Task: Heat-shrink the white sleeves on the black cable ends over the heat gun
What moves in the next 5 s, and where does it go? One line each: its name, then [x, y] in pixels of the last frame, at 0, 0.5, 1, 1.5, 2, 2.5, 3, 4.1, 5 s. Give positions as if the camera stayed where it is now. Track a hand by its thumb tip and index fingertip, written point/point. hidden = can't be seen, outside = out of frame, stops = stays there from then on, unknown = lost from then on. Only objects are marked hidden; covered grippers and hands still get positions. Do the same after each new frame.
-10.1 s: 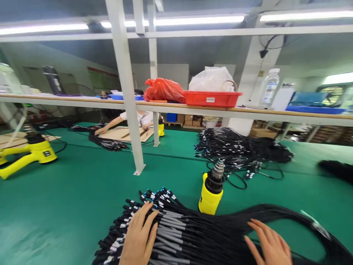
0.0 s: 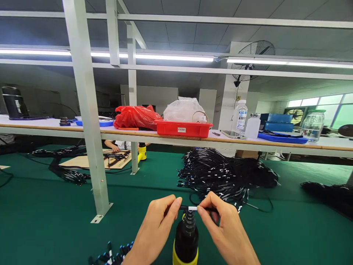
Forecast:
left hand: [182, 197]/[172, 219] [182, 198]/[173, 218] [183, 198]/[175, 216] [183, 202]/[179, 213] [181, 198]/[177, 217] [183, 201]/[181, 211] [180, 199]/[175, 219] [180, 199]/[174, 220] [182, 200]/[179, 215]
right hand: [200, 205]/[202, 218] [199, 205]/[201, 217] [200, 205]/[200, 215] [200, 205]/[197, 215] [202, 206]/[199, 216] [203, 206]/[199, 211] [203, 205]/[199, 215] [201, 206]/[201, 221] [203, 204]/[201, 216]

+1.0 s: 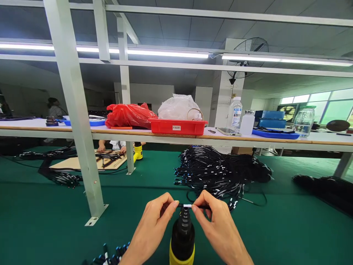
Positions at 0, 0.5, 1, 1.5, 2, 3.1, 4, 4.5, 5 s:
left hand: [177, 198]/[170, 216] [178, 201]/[174, 213] [176, 198]/[172, 217] [178, 201]/[176, 211] [175, 199]/[170, 220] [175, 199]/[168, 221] [176, 200]/[174, 216] [174, 197]/[166, 221] [174, 200]/[170, 215]

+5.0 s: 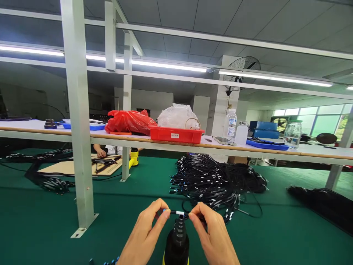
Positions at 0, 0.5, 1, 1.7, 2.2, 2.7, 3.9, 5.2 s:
black cable with white sleeve: [182, 213] [184, 213] [198, 198] [212, 227] [212, 227] hidden hidden hidden
black cable with white sleeve: hidden hidden hidden hidden hidden outside [186, 217] [187, 213]
left hand: [170, 207]/[166, 224] [173, 208]/[171, 221] [165, 210]/[166, 217] outside unknown
right hand: [191, 211]/[193, 227] [195, 210]/[197, 225] [205, 203]/[199, 200] [219, 244]/[217, 234] [224, 241]/[222, 231] [222, 256]/[211, 237] [193, 218]/[195, 226] [195, 215]/[193, 222]

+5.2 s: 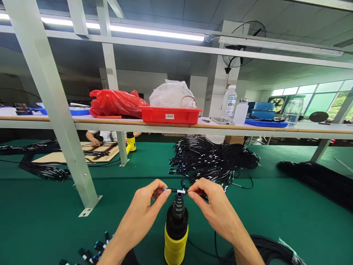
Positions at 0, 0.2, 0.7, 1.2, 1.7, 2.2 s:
left hand: [171, 187]/[167, 199] [169, 185]/[164, 205] [170, 188]/[169, 197] [171, 188]/[162, 208] [171, 189]/[166, 197] [169, 187]/[164, 203]

